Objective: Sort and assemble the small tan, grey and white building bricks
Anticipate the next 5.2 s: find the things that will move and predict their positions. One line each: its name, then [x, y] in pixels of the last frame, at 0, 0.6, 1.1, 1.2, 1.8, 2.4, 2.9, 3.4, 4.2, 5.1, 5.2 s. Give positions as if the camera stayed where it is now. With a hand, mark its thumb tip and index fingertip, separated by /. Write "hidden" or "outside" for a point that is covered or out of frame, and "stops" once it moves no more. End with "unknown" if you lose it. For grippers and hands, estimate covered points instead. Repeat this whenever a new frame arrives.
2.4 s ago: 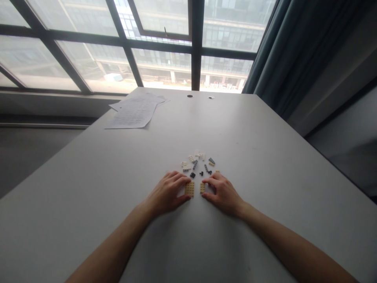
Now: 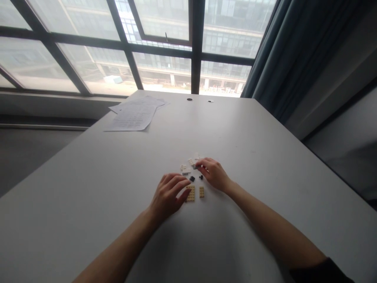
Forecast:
long grey brick: [195, 167] [196, 184] [195, 184] [195, 184] [194, 184] [207, 190] stops
long grey brick: [206, 171] [206, 171] [206, 171] [206, 171] [206, 171] [206, 171] [206, 171] [206, 171] [205, 170] [212, 174] [210, 180]
left hand: [189, 189]/[191, 184] [189, 188]/[192, 185] [191, 190]/[193, 187] [190, 191]/[193, 191] [193, 197]/[196, 193] [198, 200]/[203, 196] [198, 201]/[204, 197] [188, 186]/[190, 183] [180, 178]/[181, 176] [188, 188]/[191, 187] [193, 193]/[196, 189]
right hand: [199, 168]/[194, 168] [199, 179]/[196, 183] [197, 189]/[197, 180] [198, 188]/[198, 183] [195, 199]/[193, 182] [209, 196]/[205, 186] [206, 197]/[203, 187] [210, 187]/[208, 176] [207, 173]/[204, 169] [214, 175]/[213, 174] [213, 180]/[212, 180]

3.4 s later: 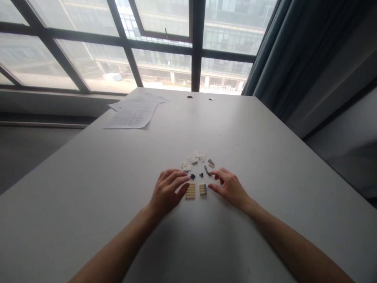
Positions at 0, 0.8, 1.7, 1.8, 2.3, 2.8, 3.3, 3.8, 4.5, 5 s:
long grey brick: [206, 170] [205, 169] [212, 172] [211, 178] [205, 198] [203, 195] [200, 199] [219, 174] [208, 204] [207, 207]
left hand: [188, 184]/[191, 181] [180, 176]/[182, 174] [189, 186]/[192, 184] [193, 191]/[197, 187] [197, 198]/[203, 194] [198, 196]/[200, 192] [200, 201]/[199, 197] [186, 186]/[187, 183] [186, 187]/[187, 185] [185, 188]/[187, 188]
right hand: [210, 185]/[209, 174] [207, 171]/[204, 168] [215, 173]/[214, 173] [214, 178]/[212, 178] [205, 195]/[205, 195] [207, 195]/[207, 195] [202, 206]/[203, 203] [224, 177]/[224, 178] [212, 212]/[212, 211] [214, 209]/[203, 207]

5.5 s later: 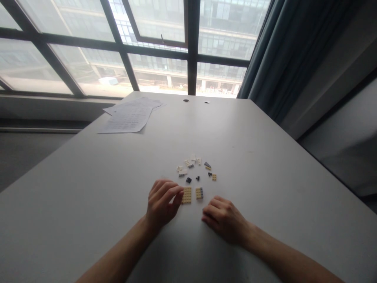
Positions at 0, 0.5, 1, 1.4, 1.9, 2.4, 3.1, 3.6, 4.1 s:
long grey brick: [208, 164] [208, 164] [205, 165] [194, 171] [197, 176] [212, 190] [217, 192] stops
left hand: [181, 192]/[183, 192] [175, 170]/[175, 170] [183, 169]/[184, 170] [192, 175]/[194, 171] [195, 180]/[195, 179] [191, 178]/[188, 181] [182, 173]/[183, 171] [199, 164]/[199, 161] [192, 157]/[201, 157]
right hand: [203, 218]/[205, 219] [214, 174]/[212, 171] [207, 167]/[206, 166] [194, 175]/[195, 175] [200, 177]/[201, 175] [210, 186]/[211, 188] [222, 186]/[221, 187] [225, 186]/[223, 187] [225, 186]/[223, 187]

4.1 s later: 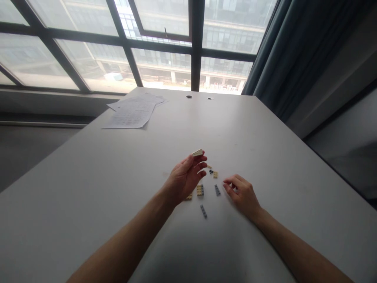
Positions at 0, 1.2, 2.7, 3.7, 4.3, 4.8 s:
long white brick: [197, 153] [214, 188] [215, 188] stops
left hand: [193, 154]/[202, 154] [214, 193]/[215, 186] [175, 180]/[177, 178] stops
right hand: [226, 184]/[224, 185] [221, 194]/[219, 192] [226, 186]/[215, 181] [218, 199]/[212, 182] [218, 197]/[212, 186] [215, 195]/[214, 188]

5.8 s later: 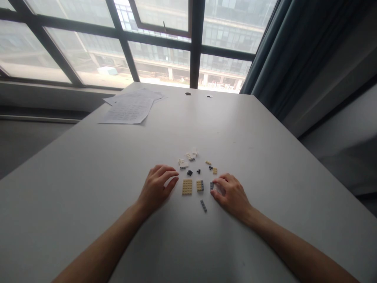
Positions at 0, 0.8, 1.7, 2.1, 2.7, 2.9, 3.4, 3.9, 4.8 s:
short grey brick: [183, 168] [183, 168] [178, 173] [177, 174] [185, 181] [190, 204] [192, 206] [198, 208] [203, 203]
short grey brick: [192, 160] [192, 160] [191, 160] [192, 162] [201, 184] [202, 203] [219, 209] [202, 208] [205, 203]
left hand: [176, 178]/[178, 176] [176, 177]/[179, 175] [175, 176]/[178, 172] [175, 175]/[176, 174] [184, 183]/[185, 183] [189, 203]/[189, 205] [189, 208]/[189, 208] [194, 212]/[193, 215] [201, 206]/[198, 211]
right hand: [213, 191]/[213, 183] [218, 180]/[217, 174] [195, 161]/[191, 159] [194, 163]/[193, 164] [202, 185]/[201, 186] [207, 212]/[204, 218] [224, 209]/[220, 212] [205, 214]/[205, 211] [208, 205]/[207, 208]

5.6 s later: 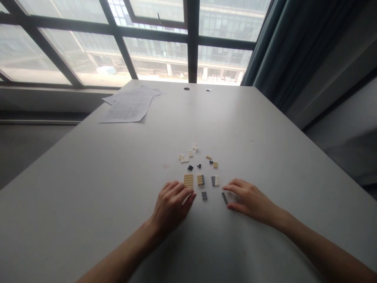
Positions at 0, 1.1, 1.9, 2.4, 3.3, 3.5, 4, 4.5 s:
long grey brick: [224, 198] [211, 180] stops
long white brick: [185, 160] [185, 160] [185, 160] [185, 160] hidden hidden hidden [203, 157]
left hand: [193, 195]/[193, 195] [193, 195]/[193, 197] [193, 195]/[193, 197] [192, 195]/[193, 194] [191, 154]/[189, 151] [192, 154]/[191, 154] [192, 158]/[192, 155] [201, 159]/[206, 157]
right hand: [230, 205]/[222, 190] [213, 186]/[209, 178] [212, 185]/[209, 176] [216, 179]/[213, 171] [226, 167]/[223, 164] [226, 166]/[224, 163] [226, 167]/[223, 163] [216, 167]/[216, 157]

